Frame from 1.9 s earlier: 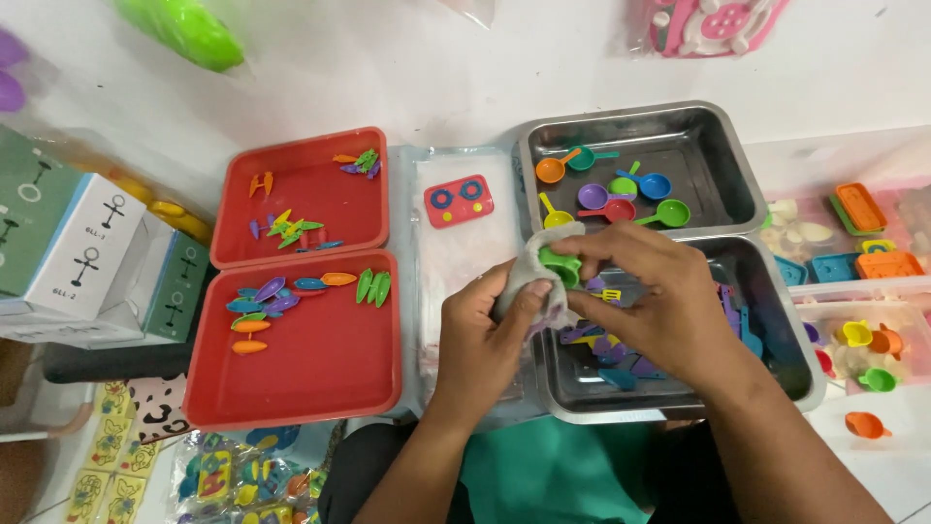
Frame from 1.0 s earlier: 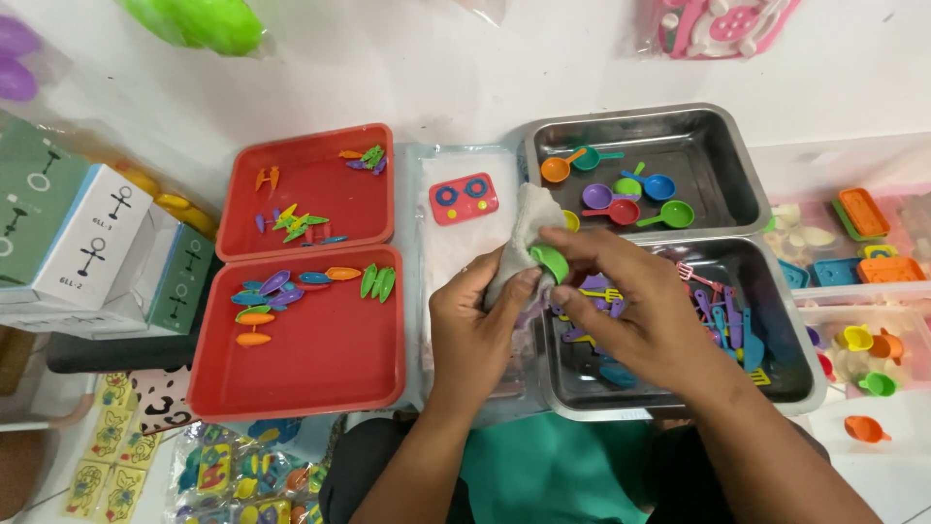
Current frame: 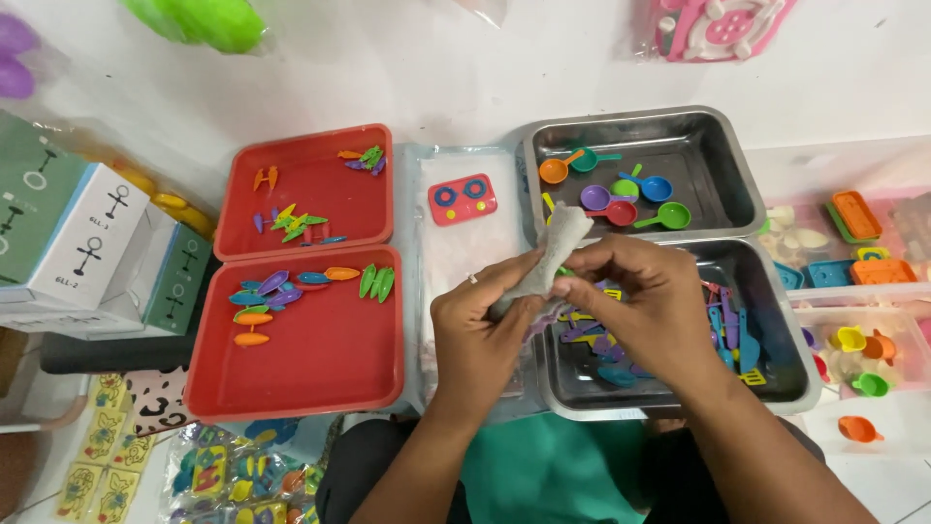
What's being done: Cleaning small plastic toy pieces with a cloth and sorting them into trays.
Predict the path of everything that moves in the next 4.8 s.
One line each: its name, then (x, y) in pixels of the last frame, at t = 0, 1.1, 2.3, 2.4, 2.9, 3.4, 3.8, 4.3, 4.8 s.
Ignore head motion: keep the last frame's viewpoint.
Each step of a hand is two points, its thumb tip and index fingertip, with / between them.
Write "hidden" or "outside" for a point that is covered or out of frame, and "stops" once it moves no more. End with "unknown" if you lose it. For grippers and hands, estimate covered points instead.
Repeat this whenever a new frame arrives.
grey cloth with purple edge: (550, 259) (542, 267) (535, 261) (535, 261) (546, 261) (555, 264) (559, 270) (538, 256) (524, 253)
green two-handled toy pot: (563, 272) (559, 268) (548, 260) (545, 256) (551, 248) (558, 259) (559, 253) (560, 245) (533, 278)
left hand: (545, 285)/(543, 252) (558, 291)/(547, 255) (542, 282)/(533, 243) (545, 280)/(536, 243) (522, 282)/(537, 239) (552, 295)/(548, 245) (536, 283)/(570, 279) (513, 265)/(555, 272) (514, 284)/(533, 260)
right hand: (556, 289)/(561, 268) (564, 267)/(564, 244) (558, 274)/(557, 238) (558, 272)/(559, 241) (571, 257)/(562, 236) (572, 252)/(562, 239) (564, 259)/(559, 244) (570, 251)/(574, 237) (546, 277)/(530, 268)

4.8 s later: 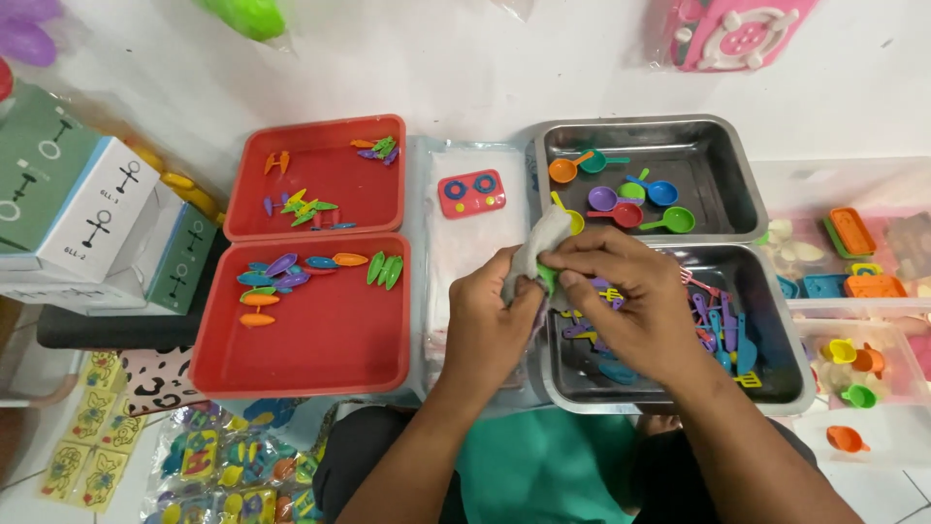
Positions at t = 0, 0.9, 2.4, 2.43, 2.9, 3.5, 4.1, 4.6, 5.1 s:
grey cloth with purple edge: (538, 250) (534, 259) (527, 238) (527, 239) (530, 232) (420, 243) (519, 275) (359, 230) (336, 235)
green two-handled toy pot: (547, 275) (553, 266) (547, 270) (548, 270) (548, 261) (517, 331) (446, 246) stops
left hand: (528, 280)/(547, 258) (528, 268)/(546, 271) (526, 274)/(528, 258) (527, 275)/(528, 263) (527, 272)/(528, 237) (416, 249)/(415, 219) (512, 297)/(512, 271) (309, 228)/(324, 209) (313, 220)/(296, 213)
right hand: (561, 274)/(545, 265) (552, 288)/(550, 252) (537, 295)/(543, 255) (536, 295)/(545, 254) (543, 282)/(553, 251) (530, 318)/(520, 312) (537, 288)/(532, 266) (681, 207)/(721, 118) (484, 272)/(464, 229)

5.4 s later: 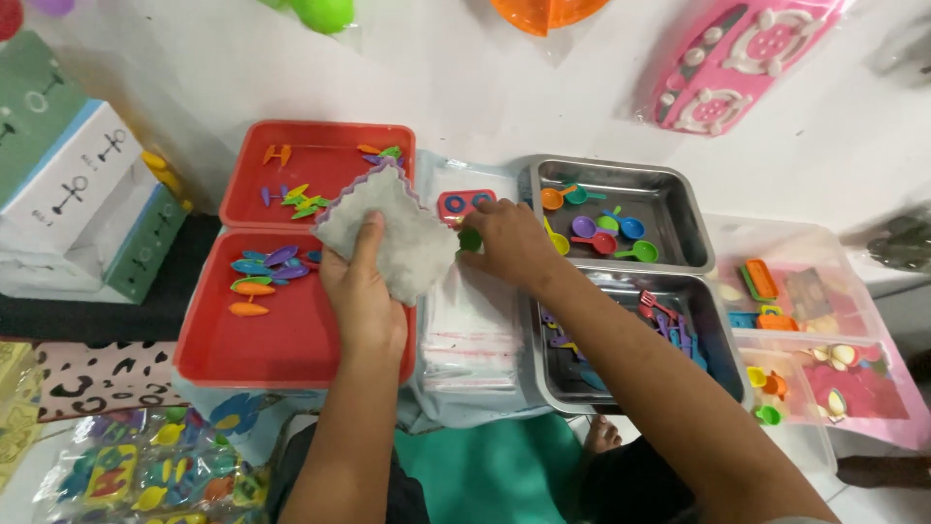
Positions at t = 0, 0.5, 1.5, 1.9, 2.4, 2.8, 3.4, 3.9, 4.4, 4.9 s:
grey cloth with purple edge: (390, 230) (435, 237) (476, 251) (484, 250) (503, 257) (564, 258) (543, 262) (588, 298) (510, 257) (536, 262)
green toy frying pan: (608, 223) (608, 223) (608, 223) (620, 200) (554, 264) hidden hidden hidden (533, 263) hidden
left hand: (376, 214)/(354, 204) (405, 211)/(406, 206) (452, 224)/(460, 226) (459, 231)/(469, 238) (480, 237)/(500, 240) (543, 277)/(519, 212) (533, 274)/(538, 269) (552, 283)/(569, 269) (503, 265)/(521, 264) (540, 268)/(558, 272)
right hand: (464, 260)/(464, 229) (628, 242)/(616, 227) (636, 212)/(632, 191) (622, 214)/(622, 188) (566, 281)/(556, 234) (569, 289)/(573, 289) (565, 292)/(563, 290) (605, 305)/(585, 295) (541, 292)/(533, 284) (553, 290)/(541, 291)

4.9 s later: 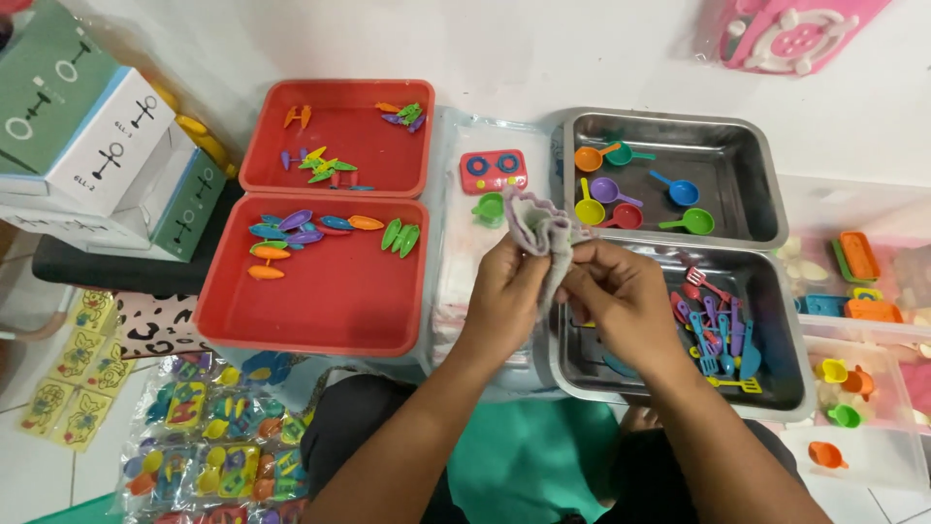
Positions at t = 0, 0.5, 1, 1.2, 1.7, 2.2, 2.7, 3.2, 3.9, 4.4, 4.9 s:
grey cloth with purple edge: (543, 239) (565, 280) (562, 285) (547, 231) (553, 226) (567, 236) (567, 238) (565, 252) (566, 293) (581, 304) (454, 227)
green toy frying pan: hidden hidden hidden (551, 268) (562, 270) (573, 273) (584, 275) (598, 244) (605, 243) (605, 251) (645, 202)
left hand: (547, 246)/(569, 251) (527, 271)/(549, 249) (529, 276)/(553, 251) (538, 244)/(545, 252) (544, 241)/(554, 257) (553, 240)/(554, 279) (566, 254)/(571, 274) (545, 255)/(562, 227) (569, 271)/(565, 303) (576, 287)/(554, 322) (398, 212)/(444, 187)
right hand: (566, 269)/(551, 271) (599, 294)/(599, 306) (590, 293)/(579, 307) (563, 285)/(551, 300) (566, 273)/(558, 276) (603, 249)/(591, 233) (592, 287)/(584, 249) (595, 270)/(602, 213) (610, 269)/(599, 220) (627, 246)/(618, 222) (668, 200)/(666, 177)

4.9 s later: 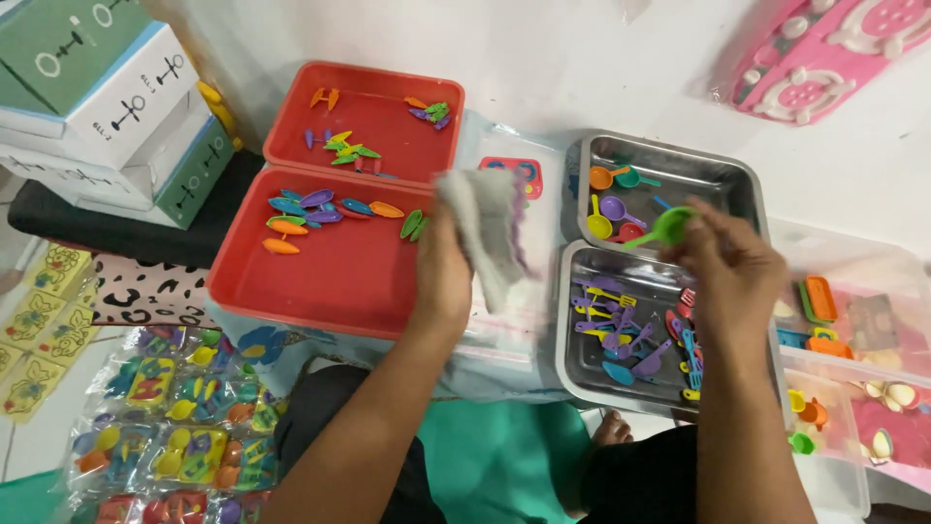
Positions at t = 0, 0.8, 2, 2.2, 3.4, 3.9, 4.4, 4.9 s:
grey cloth with purple edge: (486, 230) (490, 230) (585, 305) (586, 290) (603, 275) (633, 298) (619, 304) (618, 279)
green toy frying pan: (668, 227) (550, 241) stops
left hand: (438, 208)/(477, 191) (478, 189)/(470, 192) (582, 261)/(597, 270) (616, 282)/(607, 278) (601, 283)/(609, 264) (629, 299)/(621, 301) (631, 289)/(626, 307) (616, 280)/(620, 257)
right hand: (686, 228)/(685, 207) (747, 272)/(744, 206) (682, 328)/(683, 315) (657, 322)/(656, 309) (644, 267)/(661, 252) (635, 286)/(645, 272) (638, 287)/(623, 265) (632, 307)/(624, 286)

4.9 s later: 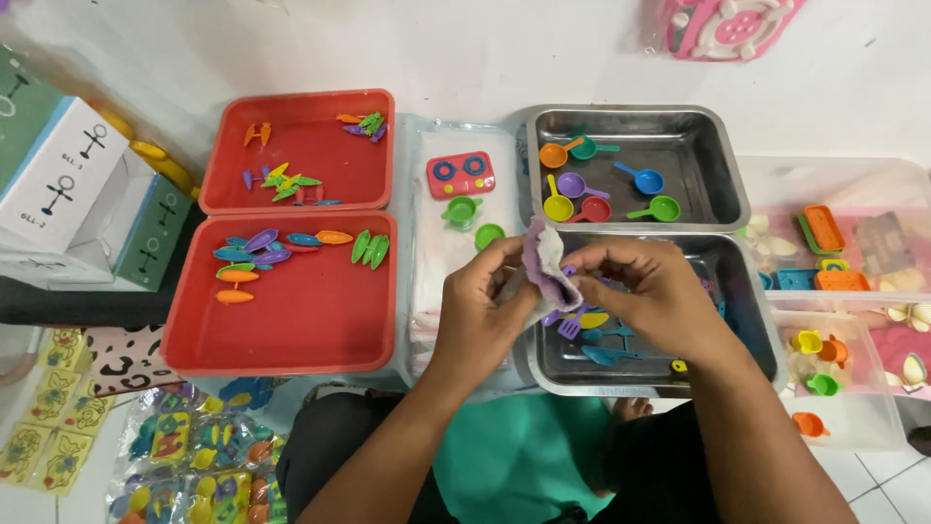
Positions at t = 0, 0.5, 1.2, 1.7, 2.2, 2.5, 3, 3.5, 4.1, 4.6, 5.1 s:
grey cloth with purple edge: (547, 272) (530, 273) (504, 255) (544, 279) (530, 261) (512, 259) (541, 273) (525, 266) (541, 274) (539, 276) (530, 266)
purple toy utensil set: (569, 294) (565, 283) (577, 247) (583, 258) (572, 268) (558, 241) (578, 227) (579, 234) (589, 268) (589, 265) (582, 243)
left hand: (544, 274)/(546, 248) (515, 252)/(537, 263) (468, 231)/(503, 230) (559, 276)/(547, 285) (524, 276)/(511, 311) (507, 248)/(522, 263) (550, 264)/(554, 264) (525, 251)/(536, 264) (550, 279)/(551, 267) (549, 270)/(546, 292) (528, 252)/(545, 267)
right hand: (576, 293)/(564, 273) (579, 270)/(580, 259) (612, 241)/(615, 236) (577, 260)/(584, 254) (571, 268)/(577, 263) (576, 269)/(582, 259) (563, 265)/(575, 267) (553, 285)/(556, 262) (578, 272)/(576, 251) (576, 272)/(577, 256) (593, 241)/(604, 231)

